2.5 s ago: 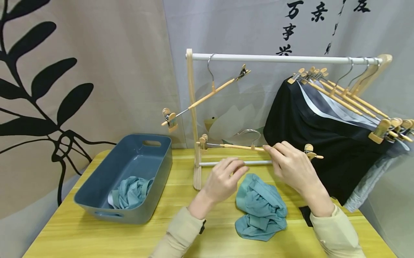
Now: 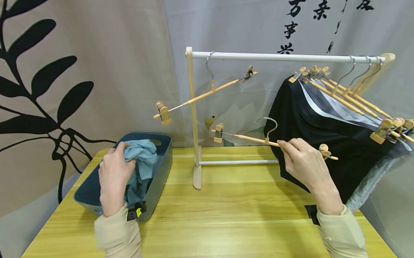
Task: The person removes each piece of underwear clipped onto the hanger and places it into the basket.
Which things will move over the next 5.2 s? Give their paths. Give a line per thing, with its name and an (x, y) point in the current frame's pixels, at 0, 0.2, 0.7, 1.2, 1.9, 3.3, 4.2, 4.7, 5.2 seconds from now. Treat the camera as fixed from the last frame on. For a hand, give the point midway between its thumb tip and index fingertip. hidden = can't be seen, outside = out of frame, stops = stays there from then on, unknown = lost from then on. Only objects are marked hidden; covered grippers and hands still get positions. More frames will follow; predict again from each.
teal underwear: (140, 166) (137, 173) (128, 187) stops
wooden clip hanger: (267, 142) (267, 142) (270, 141) (274, 136) (278, 134) (303, 110) (302, 87) (290, 90) (274, 94)
left hand: (127, 153) (123, 160) (127, 164) (150, 158) (190, 132) (193, 128) stops
right hand: (276, 146) (277, 146) (280, 145) (284, 140) (287, 137) (317, 114) (320, 98) (304, 99) (285, 101)

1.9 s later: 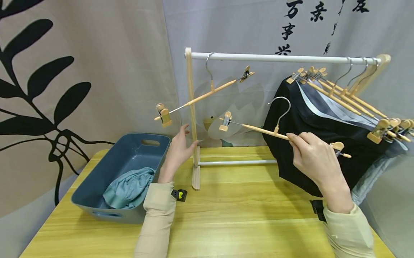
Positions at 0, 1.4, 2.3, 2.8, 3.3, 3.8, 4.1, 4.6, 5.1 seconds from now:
wooden clip hanger: (276, 134) (301, 110) (300, 88) (288, 91) (273, 95) (256, 95) (246, 95) (230, 94) (217, 94)
right hand: (286, 138) (316, 114) (318, 98) (302, 99) (283, 102) (267, 100) (256, 98) (240, 96) (226, 96)

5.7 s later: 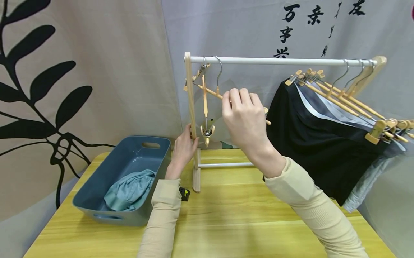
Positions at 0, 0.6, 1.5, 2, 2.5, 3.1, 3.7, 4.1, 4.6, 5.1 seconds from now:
black underwear: (319, 146) (319, 146) (319, 146) (319, 146) (319, 146) (304, 146) (299, 141) (297, 141) (294, 142) (288, 146)
wooden clip hanger: (328, 97) (328, 97) (328, 97) (328, 98) (327, 98) (324, 97) (320, 92) (318, 93) (315, 96) (306, 99)
right hand: (228, 94) (260, 84) (322, 85) (333, 101) (334, 103) (332, 102) (326, 96) (325, 97) (319, 99) (311, 103)

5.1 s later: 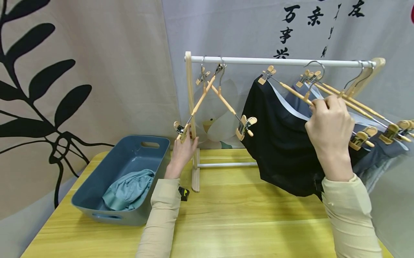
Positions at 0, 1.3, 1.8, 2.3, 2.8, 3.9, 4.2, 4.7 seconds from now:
black underwear: (289, 145) (267, 163) (261, 168) (255, 171) (248, 176) (241, 183) (238, 184) (238, 185)
wooden clip hanger: (306, 99) (278, 117) (273, 125) (268, 133) (263, 140) (257, 150) stops
left hand: (191, 130) (190, 129) (192, 135) (191, 131) (193, 125) (204, 135) stops
right hand: (311, 103) (285, 120) (280, 126) (275, 134) (271, 142) (263, 150) stops

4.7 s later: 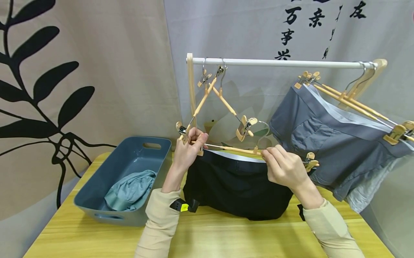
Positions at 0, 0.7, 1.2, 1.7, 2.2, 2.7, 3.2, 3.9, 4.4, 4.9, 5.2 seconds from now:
black underwear: (239, 186) (251, 202) (265, 207) (266, 207) (265, 208) (265, 208) (266, 205) stops
wooden clip hanger: (256, 152) (255, 152) (255, 152) (251, 153) (249, 154) (247, 156) (240, 154) (237, 153) stops
left hand: (203, 138) (202, 136) (202, 134) (221, 143) (228, 153) (224, 153) (214, 153) stops
right hand: (262, 153) (260, 154) (260, 154) (258, 155) (257, 156) (253, 156) (276, 151) (282, 150) stops

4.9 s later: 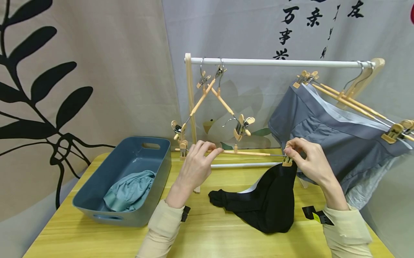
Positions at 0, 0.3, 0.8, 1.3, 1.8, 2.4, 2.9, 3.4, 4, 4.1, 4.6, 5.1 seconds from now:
black underwear: (266, 203) (266, 203) (259, 209) (259, 209) (259, 209) (259, 209) (260, 210) (263, 209) (254, 209) (249, 206) (216, 188) (175, 163)
wooden clip hanger: (235, 152) (236, 152) (235, 152) (234, 151) (240, 151) (248, 151) (251, 150) (252, 150) (254, 149) (255, 148) stops
left hand: (211, 152) (211, 152) (211, 153) (210, 152) (214, 153) (240, 170) (271, 205) (259, 211) (244, 201) (237, 197) (205, 176) (157, 153)
right hand: (281, 150) (281, 150) (281, 149) (274, 141) (251, 153) (258, 153) (261, 153) (263, 152) (266, 152) (266, 152) stops

